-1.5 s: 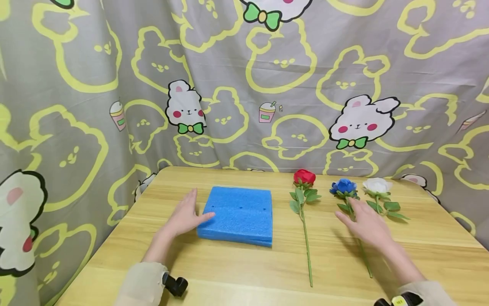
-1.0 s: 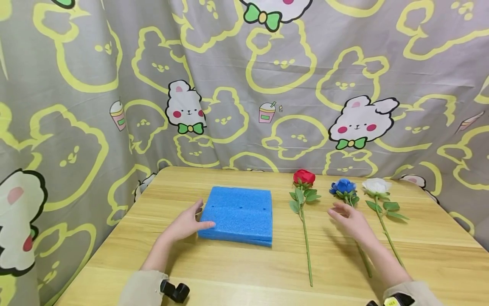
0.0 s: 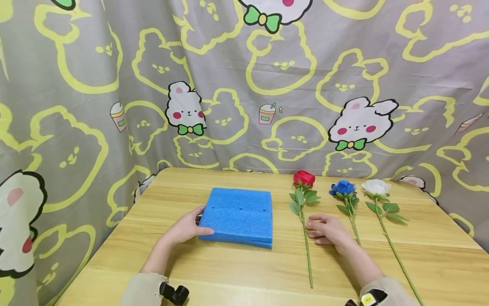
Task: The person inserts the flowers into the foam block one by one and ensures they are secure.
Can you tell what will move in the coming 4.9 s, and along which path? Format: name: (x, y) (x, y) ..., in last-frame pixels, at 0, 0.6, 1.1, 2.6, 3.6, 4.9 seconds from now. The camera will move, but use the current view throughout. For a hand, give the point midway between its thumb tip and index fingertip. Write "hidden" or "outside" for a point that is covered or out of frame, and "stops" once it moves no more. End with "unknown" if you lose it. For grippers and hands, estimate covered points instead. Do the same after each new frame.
red rose: (303, 217) (301, 217) (302, 217) (302, 206) (288, 186) (254, 149)
right hand: (309, 223) (303, 225) (304, 225) (303, 219) (287, 202) (253, 176)

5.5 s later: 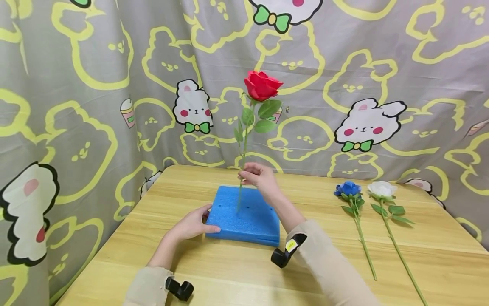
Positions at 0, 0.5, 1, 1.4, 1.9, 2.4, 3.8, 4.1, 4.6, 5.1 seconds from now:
red rose: (246, 140) (231, 142) (231, 147) (232, 148) (229, 148) (222, 153) stops
right hand: (241, 172) (227, 171) (224, 174) (226, 175) (224, 177) (220, 181) (220, 186) (221, 187) (223, 187) (242, 184)

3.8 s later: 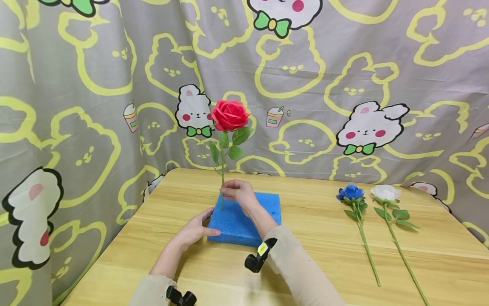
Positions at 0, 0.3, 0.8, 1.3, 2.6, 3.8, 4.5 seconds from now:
right hand: (221, 189) (222, 190) (225, 190) (243, 187) (338, 202) (377, 226) (371, 234)

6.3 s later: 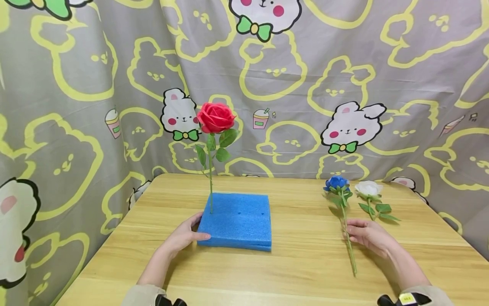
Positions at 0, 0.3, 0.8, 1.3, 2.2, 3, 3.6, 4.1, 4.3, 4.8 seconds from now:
blue rose: (344, 216) (343, 211) (339, 204) (333, 195) (318, 186) (296, 175) (283, 170) (270, 168) (267, 168) (253, 167)
right hand: (347, 228) (347, 227) (342, 219) (334, 212) (317, 202) (293, 194) (281, 190) (271, 188) (266, 187) (253, 184)

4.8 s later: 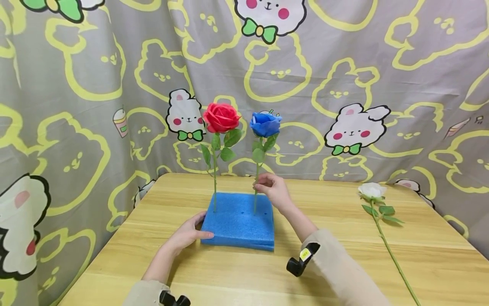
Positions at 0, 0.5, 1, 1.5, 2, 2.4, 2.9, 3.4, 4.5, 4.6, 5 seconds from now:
blue rose: (258, 166) (249, 168) (244, 169) (243, 172) (242, 176) stops
right hand: (256, 184) (247, 185) (242, 186) (241, 190) (241, 194) (240, 197) (242, 198) (242, 199) (253, 195) (257, 195) (280, 196)

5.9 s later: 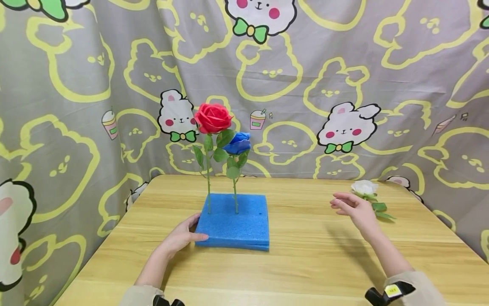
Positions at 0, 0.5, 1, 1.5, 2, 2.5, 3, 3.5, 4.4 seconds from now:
white rose: (366, 196) (366, 196) (366, 196) (366, 196) (366, 196) (366, 196) (374, 217) (374, 216) (366, 208)
right hand: (335, 199) (369, 205) (390, 213) (386, 226) (384, 230) (378, 230) (377, 230) (378, 229) (372, 224)

